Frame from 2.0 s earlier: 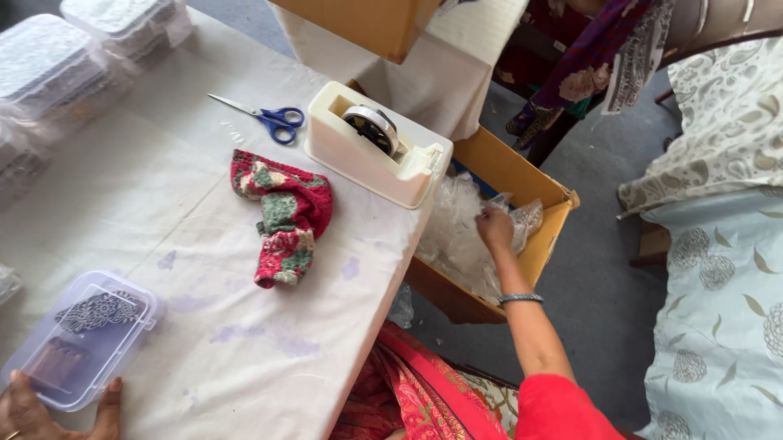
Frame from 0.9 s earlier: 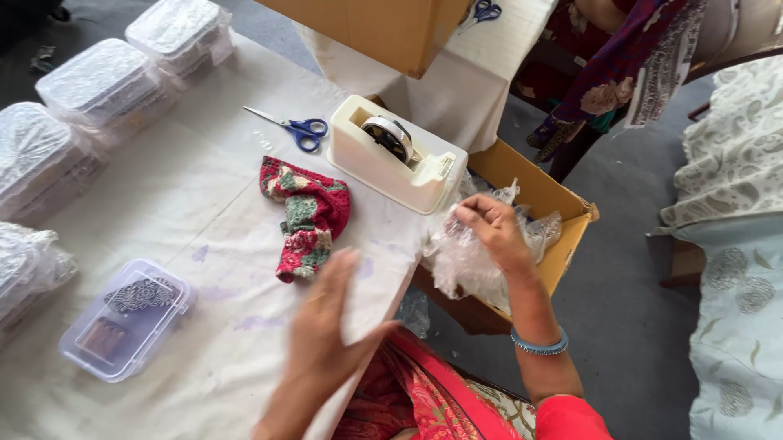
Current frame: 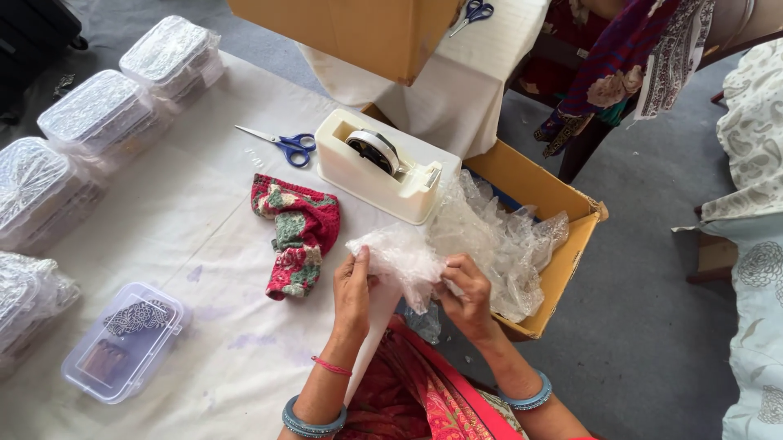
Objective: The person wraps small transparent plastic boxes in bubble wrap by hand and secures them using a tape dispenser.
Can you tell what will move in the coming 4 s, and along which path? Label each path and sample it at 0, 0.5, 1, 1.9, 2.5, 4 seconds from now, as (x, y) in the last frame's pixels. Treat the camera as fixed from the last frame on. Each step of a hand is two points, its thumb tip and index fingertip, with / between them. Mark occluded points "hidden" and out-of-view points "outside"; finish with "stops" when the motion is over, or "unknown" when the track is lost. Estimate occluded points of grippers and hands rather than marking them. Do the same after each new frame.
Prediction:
clear bubble wrap sheet: (394, 259) (363, 253) (348, 262) (331, 269) (320, 356) (90, 378)
crumpled bubble wrap piece: (422, 279) (418, 271) (500, 243) (457, 242) (457, 248) hidden
left hand: (364, 249)/(376, 257) (326, 250)/(342, 239) (311, 256)/(334, 238) (303, 319)/(329, 302) (289, 325)/(315, 310) (110, 393)/(81, 363)
right hand: (428, 280)/(431, 273) (445, 274)/(459, 249) (507, 231)/(511, 215) (476, 233)/(481, 225) (463, 252)/(466, 230) (123, 382)/(99, 349)

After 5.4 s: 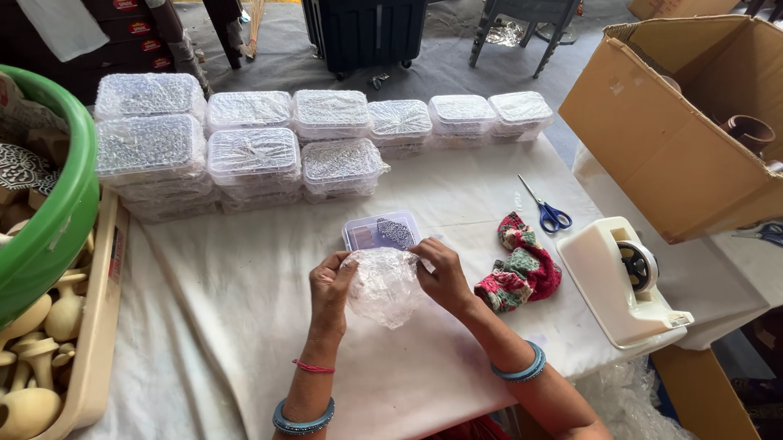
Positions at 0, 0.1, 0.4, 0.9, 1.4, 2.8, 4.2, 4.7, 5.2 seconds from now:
clear bubble wrap sheet: (384, 284) (383, 268) (416, 283) (416, 283) (405, 269) (445, 309) (404, 323) (416, 322) (411, 289)
left hand: (354, 260)/(358, 255) (339, 255)/(339, 247) (326, 255)/(329, 250) (385, 278)/(375, 245) (433, 302)/(424, 274) (432, 305)/(403, 249) (355, 273)/(359, 258) (412, 299)/(393, 306) (338, 268)/(334, 276)
right hand: (419, 264)/(408, 251) (427, 258)/(417, 248) (429, 248)/(426, 246) (427, 247)/(425, 245) (423, 255)/(415, 247) (434, 246)/(432, 238) (428, 251)/(418, 236) (429, 247)/(423, 236) (467, 218)/(465, 211)

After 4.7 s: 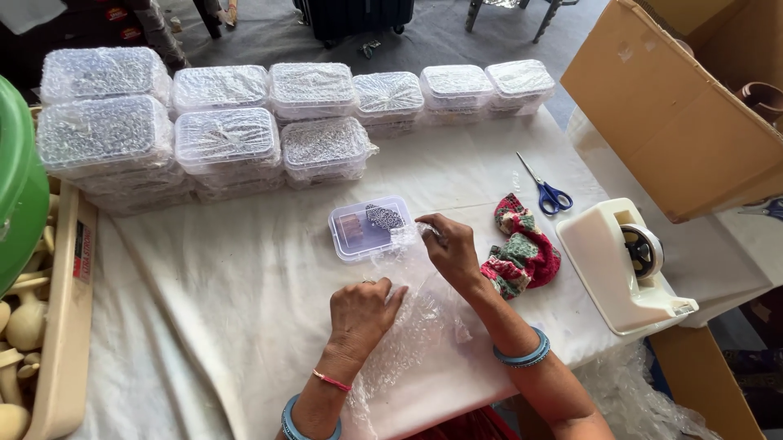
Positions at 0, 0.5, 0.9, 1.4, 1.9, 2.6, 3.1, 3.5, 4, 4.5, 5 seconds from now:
clear bubble wrap sheet: (410, 312) (405, 276) (425, 274) (420, 281) (410, 290) (394, 278) (373, 290) (366, 280) (370, 274) (409, 258) (400, 272)
left hand: (405, 288)/(385, 295) (324, 258)/(320, 267) (406, 275)/(380, 250) (399, 270)/(378, 261) (387, 269)/(376, 265) (358, 258)/(354, 259) (363, 259)/(357, 263) (335, 249)/(334, 264) (325, 244)/(335, 251) (352, 256)/(356, 243) (364, 273)/(377, 253)
right hand: (423, 231)/(417, 219) (463, 199)/(461, 191) (445, 204)/(445, 200) (441, 210)/(440, 202) (420, 227)/(423, 216) (420, 231)/(420, 220) (376, 277)/(386, 221) (411, 266)/(392, 247) (403, 259)/(404, 249) (431, 224)/(422, 213) (429, 253)/(423, 239)

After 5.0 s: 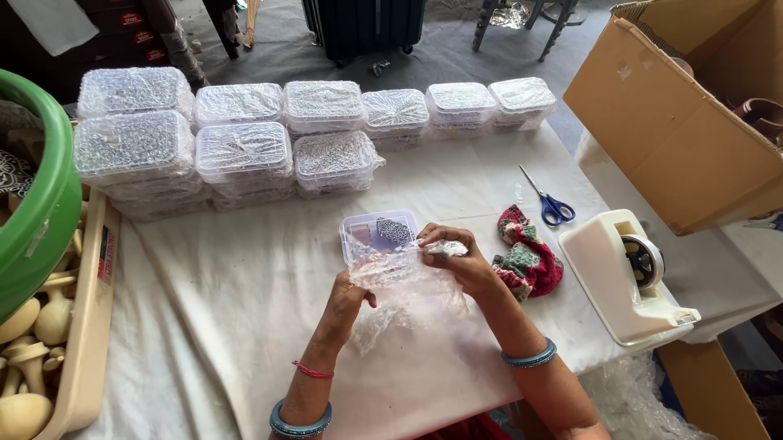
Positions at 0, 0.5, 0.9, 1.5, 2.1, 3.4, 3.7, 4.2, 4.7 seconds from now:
clear bubble wrap sheet: (401, 279) (397, 249) (395, 268) (399, 253) (387, 235) (384, 229) (378, 231) stops
left hand: (367, 279)/(380, 260) (349, 253)/(354, 252) (327, 249)/(331, 247) (332, 227)/(330, 234) (330, 226)/(326, 231) (386, 264)/(345, 205) (381, 262)/(340, 203) (317, 221)/(309, 203) (376, 243)/(344, 207)
right hand: (429, 260)/(423, 247) (467, 228)/(465, 208) (451, 216)/(450, 208) (466, 205)/(474, 193) (404, 242)/(410, 221) (404, 268)/(411, 211) stops

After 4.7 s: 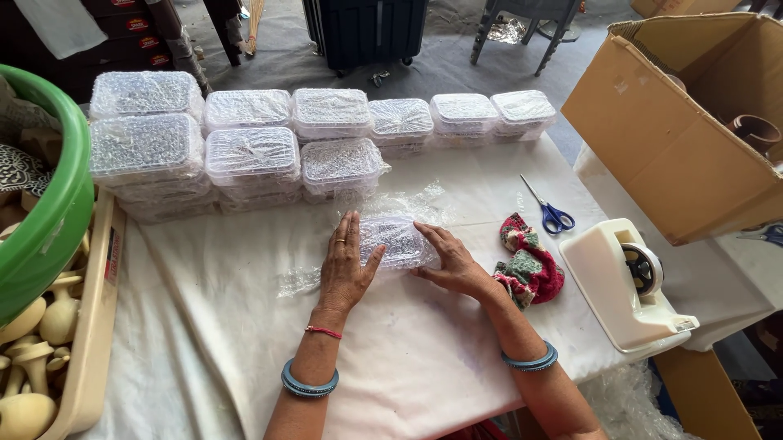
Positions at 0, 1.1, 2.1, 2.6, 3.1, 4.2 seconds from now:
clear bubble wrap sheet: (385, 238) (378, 243) (375, 251) stops
small transparent plastic box with wooden stamps: (391, 243) (384, 245) (381, 251) stops
small clear plastic scrap: (297, 282) hidden (324, 245) (330, 250) (315, 251) (336, 261)
left hand: (385, 249)/(354, 213) (319, 225)/(316, 210) (318, 236)/(306, 220) (334, 252)/(324, 237) (301, 244)/(302, 234) (343, 261)/(340, 258)
right hand: (412, 274)/(415, 221) (389, 229)/(390, 213) (385, 237)/(387, 218) stops

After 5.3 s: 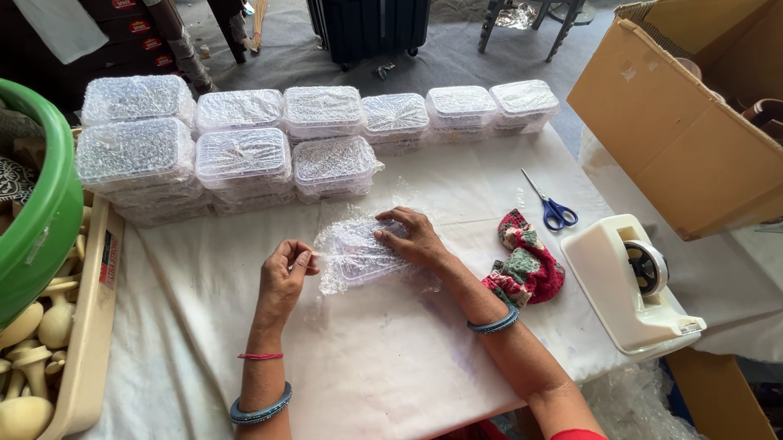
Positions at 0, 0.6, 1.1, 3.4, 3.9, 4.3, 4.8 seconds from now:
clear bubble wrap sheet: (365, 251) (365, 250) (361, 255) (366, 253) (380, 243) (378, 243) (388, 243)
small clear plastic scrap: (319, 263) (320, 268) (254, 310) hidden hidden hidden hidden
left hand: (311, 252)/(316, 252) (310, 251)/(308, 248) (223, 304)/(220, 299) outside (380, 243)/(364, 217) (364, 239)/(347, 215) (374, 248)/(372, 224)
right hand: (376, 235)/(377, 220) (374, 233)/(376, 219) (375, 234)/(376, 219) (381, 233)/(382, 217) (384, 231)/(386, 215) (380, 231)/(383, 215) (409, 199)/(410, 194)

